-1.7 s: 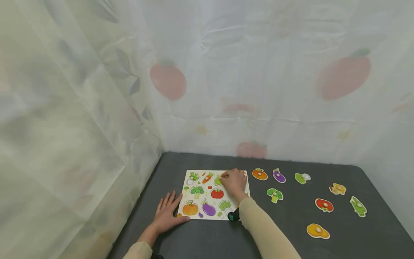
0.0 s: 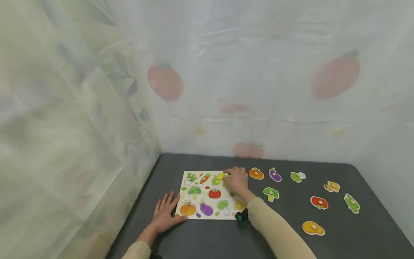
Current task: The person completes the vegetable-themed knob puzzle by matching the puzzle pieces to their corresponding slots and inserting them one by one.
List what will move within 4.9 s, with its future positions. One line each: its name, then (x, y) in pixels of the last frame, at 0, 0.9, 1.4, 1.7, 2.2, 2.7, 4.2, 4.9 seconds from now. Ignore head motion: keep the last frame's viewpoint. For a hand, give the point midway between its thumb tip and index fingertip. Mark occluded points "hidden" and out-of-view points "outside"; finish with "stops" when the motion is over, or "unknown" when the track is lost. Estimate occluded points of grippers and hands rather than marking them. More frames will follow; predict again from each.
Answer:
right hand: (219, 176) (248, 169) (272, 171) (289, 170) (315, 178) (306, 210) (308, 227) (308, 228)

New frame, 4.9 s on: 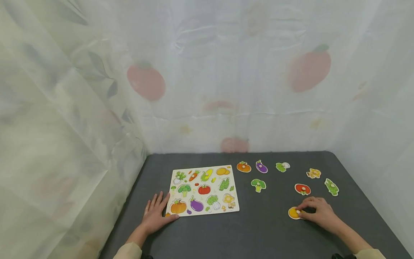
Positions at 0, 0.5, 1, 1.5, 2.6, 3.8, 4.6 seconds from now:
yellow-orange potato puzzle piece: (298, 213) (297, 213) (298, 213) (297, 211) (253, 178) (225, 171) (223, 171)
right hand: (294, 214) (294, 214) (294, 215) (292, 212) (250, 179) (223, 170) (220, 172)

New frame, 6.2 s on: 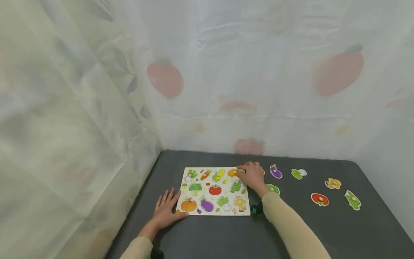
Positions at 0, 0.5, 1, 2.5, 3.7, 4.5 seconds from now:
right hand: (233, 170) (243, 169) (260, 170) (270, 191) stops

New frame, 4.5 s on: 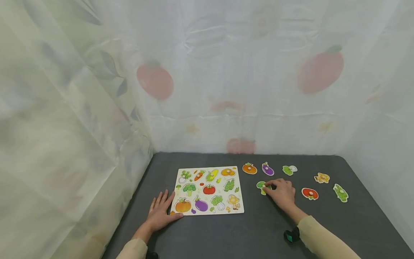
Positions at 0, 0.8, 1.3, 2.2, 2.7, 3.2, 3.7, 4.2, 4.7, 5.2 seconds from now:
green broccoli puzzle piece: (263, 187) (263, 187) (263, 187) (263, 187) (258, 182) (233, 178) (209, 181) (196, 186) (190, 190) (189, 189)
right hand: (261, 188) (261, 188) (261, 188) (261, 188) (255, 183) (229, 179) (203, 182) (191, 188) (186, 190) (185, 190)

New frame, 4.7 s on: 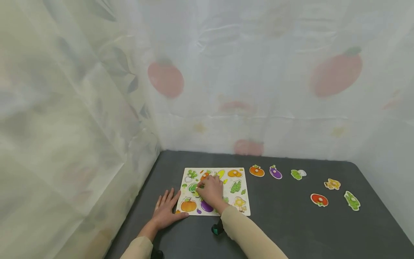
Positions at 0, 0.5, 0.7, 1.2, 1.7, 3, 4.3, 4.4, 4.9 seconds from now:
right hand: (192, 190) (191, 190) (190, 189) (190, 189) (190, 189) (214, 173) (318, 196) (317, 198) (317, 201)

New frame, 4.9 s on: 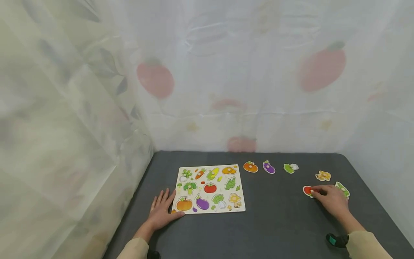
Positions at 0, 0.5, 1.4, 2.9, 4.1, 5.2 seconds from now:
red tomato puzzle piece: (311, 191) (311, 192) (308, 192) (305, 194) (255, 181) (217, 187)
right hand: (310, 193) (310, 194) (304, 194) (302, 194) (251, 182) (212, 187)

